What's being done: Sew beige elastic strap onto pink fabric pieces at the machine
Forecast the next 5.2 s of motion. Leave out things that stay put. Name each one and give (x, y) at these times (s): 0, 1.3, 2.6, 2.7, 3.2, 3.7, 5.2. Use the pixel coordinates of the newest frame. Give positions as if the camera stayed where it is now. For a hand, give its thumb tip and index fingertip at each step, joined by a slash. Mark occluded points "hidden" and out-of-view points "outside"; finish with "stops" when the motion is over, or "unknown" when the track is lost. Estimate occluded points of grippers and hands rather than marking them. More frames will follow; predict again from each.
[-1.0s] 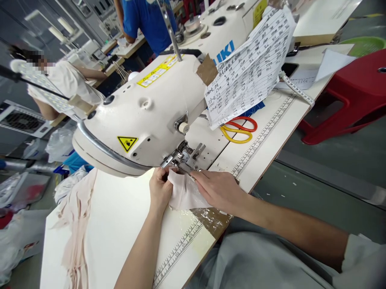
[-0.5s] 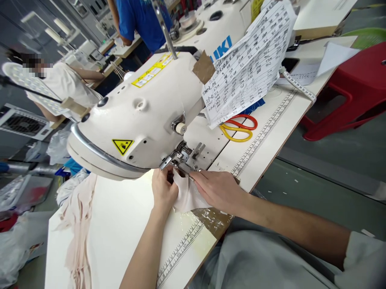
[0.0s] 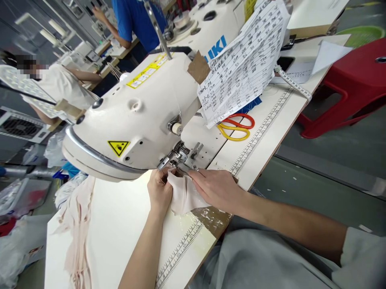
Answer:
pink fabric piece: (184, 194) (213, 213) (209, 205) (209, 204) (200, 198) (192, 196) (164, 180)
wooden-handled awl: (192, 169) (235, 208) (214, 196) (213, 195) (204, 192) (205, 192) (229, 185)
left hand: (182, 170)/(182, 171) (194, 186)/(195, 170) (201, 191)/(198, 172) (201, 191)/(199, 172) (197, 187)/(194, 171) (192, 186)/(193, 172) (205, 190)/(200, 175)
right hand: (205, 179)/(202, 176) (253, 207)/(237, 201) (234, 194)/(224, 193) (232, 195)/(224, 193) (224, 192)/(217, 193) (221, 195)/(215, 191) (233, 184)/(228, 181)

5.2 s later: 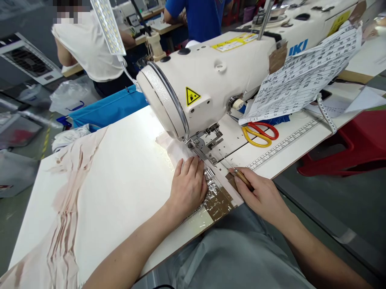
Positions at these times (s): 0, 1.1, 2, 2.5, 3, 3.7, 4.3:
pink fabric piece: (178, 153) (169, 142) (164, 135) (181, 133) (164, 147) (117, 256) (82, 218)
wooden-handled awl: (241, 177) (201, 172) (203, 169) hidden hidden (126, 207) (114, 183)
left hand: (214, 175)/(213, 160) (203, 164)/(205, 153) (192, 156)/(197, 148) (175, 109)/(170, 108) (131, 119)/(140, 118) unknown
right hand: (246, 176)/(240, 174) (215, 174)/(209, 170) (221, 174)/(213, 169) unknown

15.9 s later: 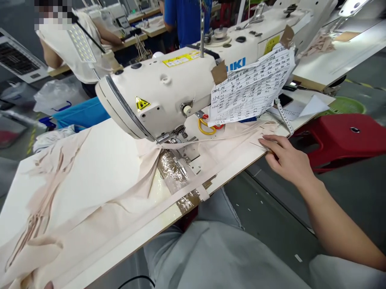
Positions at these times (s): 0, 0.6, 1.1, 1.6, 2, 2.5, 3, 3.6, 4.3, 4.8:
pink fabric piece: (145, 165) (145, 165) (145, 165) (145, 165) (145, 165) (145, 165) (140, 159) (146, 153) (145, 159) (146, 160)
long pink fabric piece: (181, 189) (154, 206) (153, 210) (155, 205) (158, 207) (161, 206) (153, 211) (157, 213) stops
wooden-handled awl: (268, 148) (229, 193) (206, 204) (208, 204) (209, 205) (209, 202) (197, 195) (135, 191) (139, 168) (141, 167)
right hand: (278, 149)/(269, 140) (242, 185)/(225, 180) (219, 197)/(200, 190) (219, 194)/(203, 191) (218, 193)/(202, 191) (218, 192)/(202, 190) (201, 190)/(189, 186) (142, 186)/(146, 189) (137, 169)/(144, 172) (139, 167)/(146, 170)

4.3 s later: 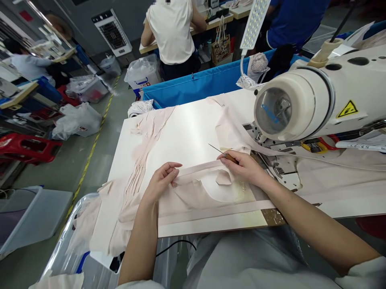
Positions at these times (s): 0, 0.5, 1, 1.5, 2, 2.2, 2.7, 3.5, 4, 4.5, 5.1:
pink fabric piece: (226, 149) (226, 150) (226, 141) (224, 137) (225, 139) (226, 140) (227, 139) (223, 148) (204, 141) (207, 165) (210, 164)
long pink fabric piece: (241, 205) (241, 205) (241, 205) (241, 205) (241, 205) (241, 205) (241, 205) (252, 198) (284, 217) (275, 210) (280, 211)
beige elastic strap: (268, 151) (268, 151) (268, 151) (268, 151) (268, 151) (268, 151) (268, 151) (262, 159) (212, 210) (221, 189) (231, 196)
wooden-handled awl: (228, 157) (228, 156) (236, 147) (225, 158) (220, 163) (220, 164) (219, 161) (271, 173) (261, 177) (250, 182) (238, 184)
left hand: (188, 168)/(190, 165) (189, 169)/(191, 166) (190, 179)/(194, 174) (188, 176)/(184, 148) (184, 179)/(181, 148) (184, 179)/(181, 148) (172, 185)/(175, 184) (178, 169)/(180, 166) (230, 161)/(225, 146) (244, 231)/(250, 229) (220, 169)/(218, 175)
right hand: (230, 158)/(229, 161) (231, 157)/(229, 161) (242, 147)/(239, 150) (237, 157)/(228, 153) (233, 163)/(222, 161) (233, 164)/(223, 162) (234, 165)/(223, 162) (291, 179)/(275, 173) outside (255, 186)/(240, 176) (244, 188)/(236, 188)

